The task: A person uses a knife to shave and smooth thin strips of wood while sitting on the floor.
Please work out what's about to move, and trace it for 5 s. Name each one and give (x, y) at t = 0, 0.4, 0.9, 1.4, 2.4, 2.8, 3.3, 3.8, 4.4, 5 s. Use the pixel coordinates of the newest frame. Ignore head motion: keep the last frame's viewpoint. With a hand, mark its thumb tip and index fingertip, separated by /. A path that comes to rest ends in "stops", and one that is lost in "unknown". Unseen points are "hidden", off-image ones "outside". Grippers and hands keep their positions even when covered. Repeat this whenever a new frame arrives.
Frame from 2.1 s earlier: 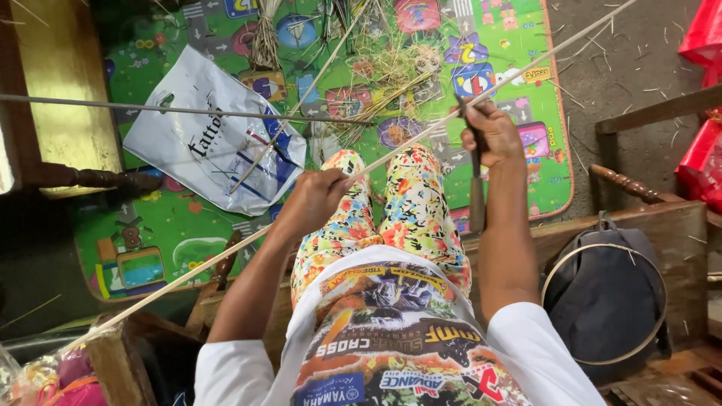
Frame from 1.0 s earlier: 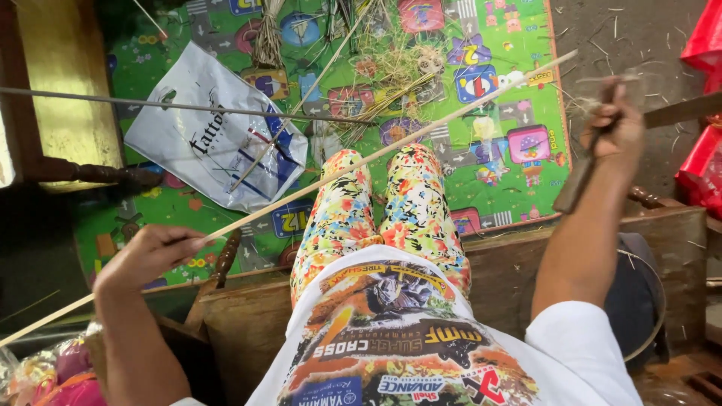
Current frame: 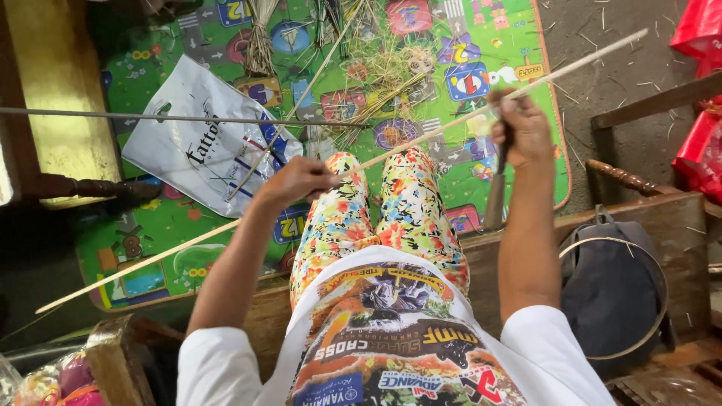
long thin wooden strip: (342, 176) (365, 165) (352, 173) (293, 189) (350, 178) (305, 205) (219, 176) (163, 118) (307, 149) (434, 134)
dark knife: (501, 162) (433, 194) (499, 170) (551, 154) (481, 167) (553, 157) (557, 154) (531, 175) (416, 173) (471, 161)
left hand: (334, 181)/(333, 184) (396, 153)/(398, 150) (344, 178)/(354, 173) (267, 202)/(278, 201) (368, 177)/(372, 169) (299, 212)/(310, 205) (237, 167)/(240, 160) (102, 7)/(107, 40) (351, 124)/(346, 127) (353, 179)/(356, 182)
right hand: (502, 100)/(507, 90) (410, 149)/(412, 134) (488, 118)/(491, 104) (556, 96)/(558, 85) (475, 111)/(474, 104) (563, 96)/(560, 95) (538, 132)/(544, 117) (529, 124)/(528, 127) (409, 119)/(405, 112) (482, 106)/(481, 102)

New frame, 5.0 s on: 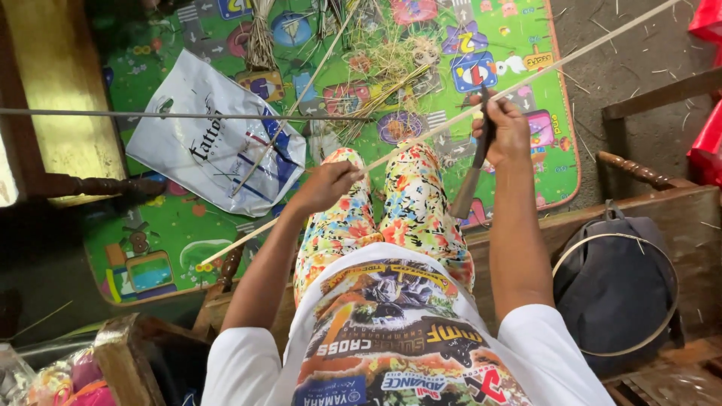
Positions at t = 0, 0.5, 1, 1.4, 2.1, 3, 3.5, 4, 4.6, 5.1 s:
long thin wooden strip: (440, 129) (410, 139) (409, 151) (384, 158) (374, 155) (305, 197) (250, 164) (287, 163) (396, 148) (406, 147)
dark knife: (478, 156) (430, 192) (507, 156) (538, 145) (437, 187) (596, 148) (592, 150) (551, 159) (493, 157) (499, 159)
left hand: (356, 175)/(360, 178) (382, 158)/(383, 164) (315, 209)/(322, 205) (255, 220)/(262, 223) (384, 151)/(384, 158) (240, 226)/(252, 223) (240, 186)/(247, 184) (277, 175)/(288, 175) (338, 178)/(349, 182) (341, 171)/(353, 184)
right hand: (490, 99)/(489, 95) (404, 148)/(405, 137) (504, 100)/(505, 93) (542, 85)/(543, 80) (417, 135)/(418, 125) (620, 78)/(616, 74) (614, 88)/(623, 82) (562, 102)/(569, 93) (495, 96)/(492, 84) (499, 98)/(498, 87)

